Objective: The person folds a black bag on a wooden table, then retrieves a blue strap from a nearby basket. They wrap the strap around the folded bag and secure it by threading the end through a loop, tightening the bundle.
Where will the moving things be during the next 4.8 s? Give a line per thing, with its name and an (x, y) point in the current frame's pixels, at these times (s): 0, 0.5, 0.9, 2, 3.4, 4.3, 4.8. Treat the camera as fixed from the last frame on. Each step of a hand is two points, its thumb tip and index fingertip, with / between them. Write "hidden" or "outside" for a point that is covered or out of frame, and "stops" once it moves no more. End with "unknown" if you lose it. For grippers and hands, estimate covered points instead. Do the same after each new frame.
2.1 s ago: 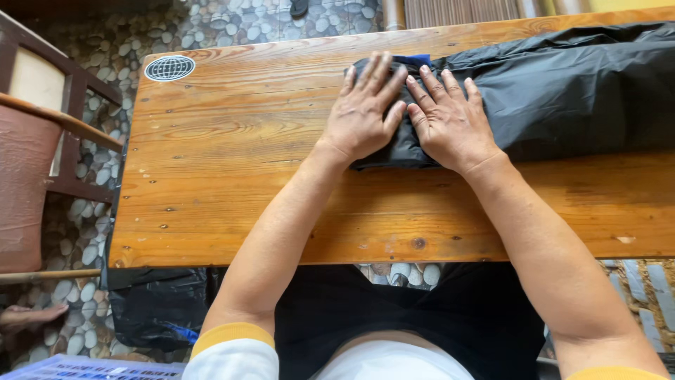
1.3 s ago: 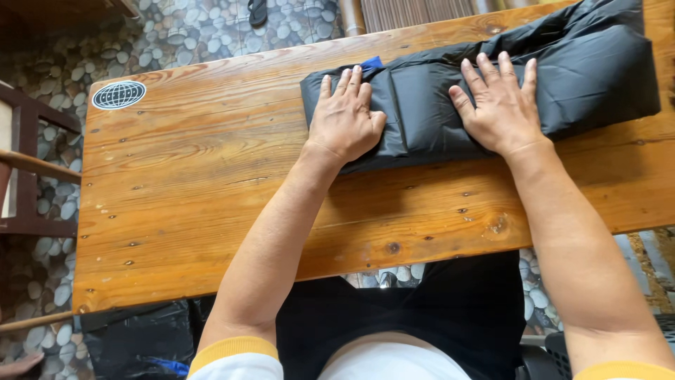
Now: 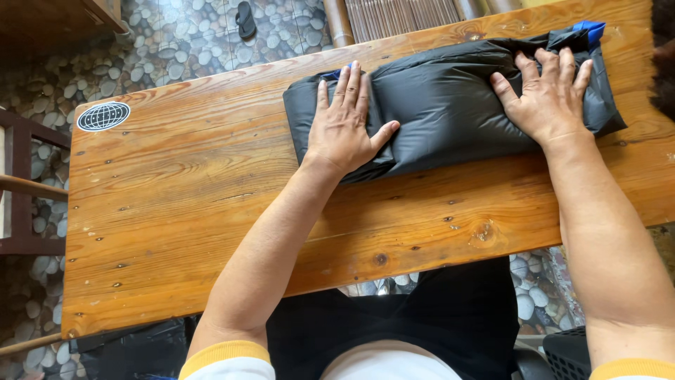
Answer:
black folded raincoat-like sheet: (454, 106) (454, 105) (453, 104) (476, 105) (416, 113) (400, 113) (402, 113)
left hand: (399, 124)/(366, 74) (399, 126)/(386, 87) (399, 126)/(386, 87) (400, 124)/(387, 85) (399, 125)/(386, 86) (401, 127)/(396, 75) (401, 126)/(415, 97)
right hand: (495, 79)/(518, 57) (500, 76)/(518, 58) (624, 62)/(650, 60) (514, 108)/(531, 104) (465, 69)/(468, 71) (405, 131)/(412, 73) (416, 111)/(414, 85)

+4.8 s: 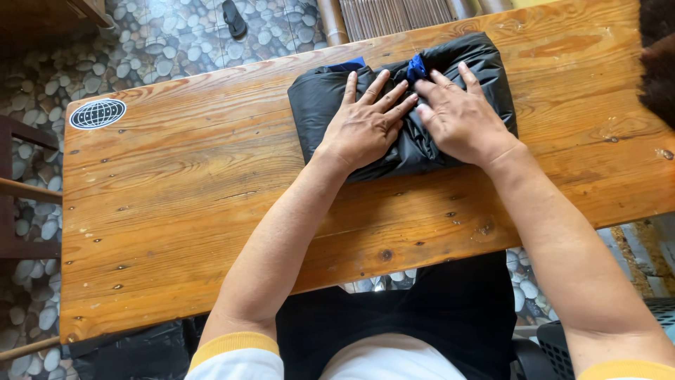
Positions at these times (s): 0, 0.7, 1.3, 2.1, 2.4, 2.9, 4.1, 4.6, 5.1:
black folded raincoat-like sheet: (404, 111) (405, 112) (408, 108) (394, 92) (359, 92) (356, 100) (357, 100) (355, 109) (354, 127)
left hand: (403, 123)/(417, 95) (402, 122)/(420, 90) (404, 121)/(422, 99) (394, 126)/(406, 104) (329, 59)/(349, 75) (304, 62)/(288, 59) (302, 70)/(279, 71) (291, 60)/(301, 96) (308, 65)/(289, 110)
right hand: (418, 109)/(415, 83) (420, 95)/(426, 60) (479, 118)/(513, 112) (396, 134)/(436, 103) (387, 151)/(385, 107) (364, 165)/(370, 117) (377, 147)/(395, 122) (370, 162)/(393, 122) (343, 103)/(357, 9)

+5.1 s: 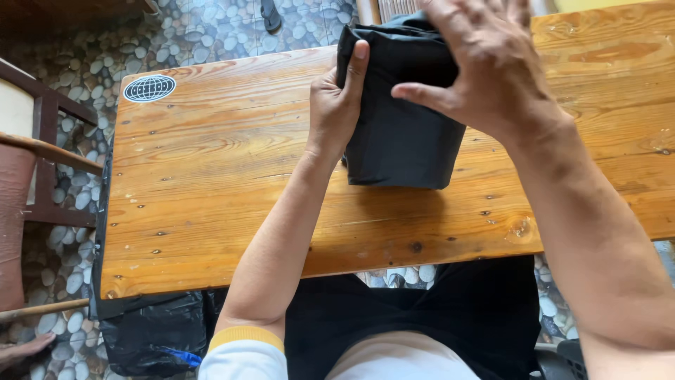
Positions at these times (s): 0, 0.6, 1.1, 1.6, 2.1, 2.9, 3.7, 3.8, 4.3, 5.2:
black folded raincoat-like sheet: (403, 114) (406, 118) (407, 123) (447, 93) (449, 108) (441, 115) (441, 129) (439, 129) (434, 123) (427, 128)
left hand: (366, 49)/(340, 94) (369, 53)/(374, 81) (373, 54)/(348, 98) (407, 83)/(389, 100) (422, 92)/(399, 58) (477, 46)/(469, 39) (470, 49)/(450, 59) (460, 37)/(451, 4) (371, 73)/(366, 59) (383, 89)/(377, 97)
right hand: (395, 90)/outside (402, 43)/(440, 77) (400, 52)/(438, 64) (480, 7)/(500, 47) (502, 47)/(509, 87) (509, 56)/(509, 104) (478, 46)/(479, 52) (483, 49)/(482, 51) (511, 61)/(507, 66) (501, 65)/(489, 42)

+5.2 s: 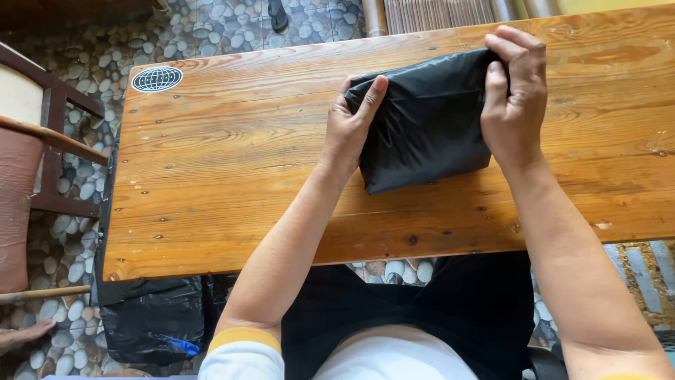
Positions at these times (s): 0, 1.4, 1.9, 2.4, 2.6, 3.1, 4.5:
black folded raincoat-like sheet: (425, 121) (418, 127) (406, 132) (413, 128) (413, 129) (417, 121) (415, 128)
left hand: (382, 82)/(377, 90) (386, 125)/(362, 135) (366, 74)/(351, 103) (396, 108)/(375, 76) (399, 111)/(376, 81) (395, 115)/(378, 84) (360, 118)/(349, 90)
right hand: (498, 62)/(487, 39) (396, 69)/(424, 81) (383, 75)/(407, 92) (398, 68)/(406, 74) (397, 73)/(406, 77) (379, 109)/(387, 77) (382, 142)/(383, 97)

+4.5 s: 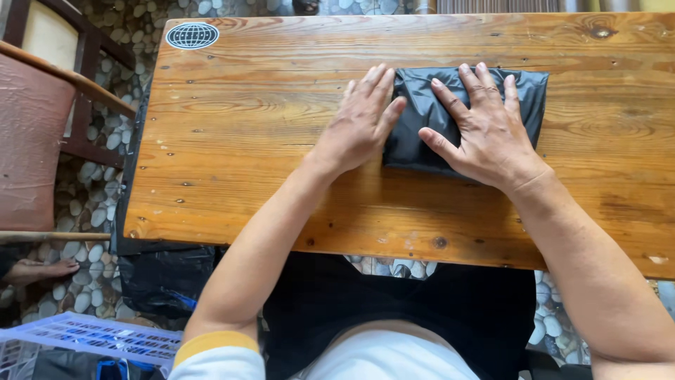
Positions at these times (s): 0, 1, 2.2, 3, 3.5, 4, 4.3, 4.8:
black folded raincoat-like sheet: (462, 122) (464, 120) (461, 124) (453, 125) (451, 125) (448, 124) (454, 123) (472, 119)
black pouch with blue zipper and strap: (82, 367) (82, 367) outside outside outside (30, 321) outside (283, 91)
left hand: (403, 104)/(394, 71) (98, 249)/(92, 235) outside outside unknown
right hand: (424, 134)/(432, 84) (426, 135)/(439, 84) (428, 137)/(443, 86) (437, 133)/(451, 85) unknown

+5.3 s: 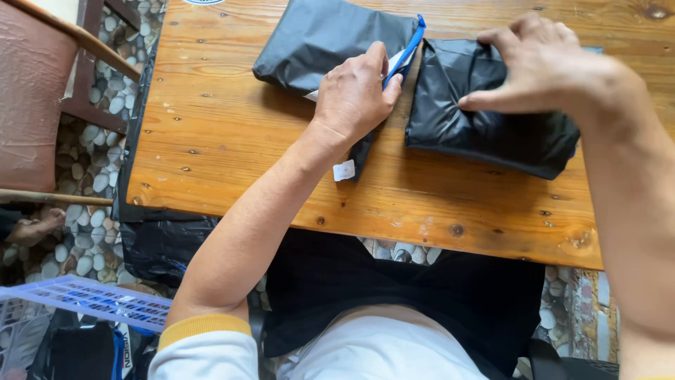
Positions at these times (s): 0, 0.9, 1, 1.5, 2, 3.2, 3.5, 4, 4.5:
black folded raincoat-like sheet: (498, 106) (511, 92) (514, 89) (509, 101) (502, 108) (500, 113) (496, 112) (494, 112) (488, 118)
black pouch with blue zipper and strap: (332, 51) (349, 57) (352, 62) (353, 75) (351, 82) (366, 65) (367, 66) (365, 70) (322, 80)
left hand: (398, 78)/(380, 74) (416, 73)/(400, 76) (426, 71)/(408, 77) (438, 37)/(416, 20) (422, 43)/(425, 19) (459, 3)/(462, 1) (452, 9)/(455, 3) (453, 16)/(461, 11) (434, 28)/(435, 4)
right hand: (464, 101)/(482, 31) (504, 29)/(515, 42) (507, 26)/(510, 30) (492, 41)/(514, 51) (481, 54)/(508, 56) (478, 43)/(473, 17) (470, 50)/(466, 33) (467, 57)/(454, 23) (469, 55)/(459, 35)

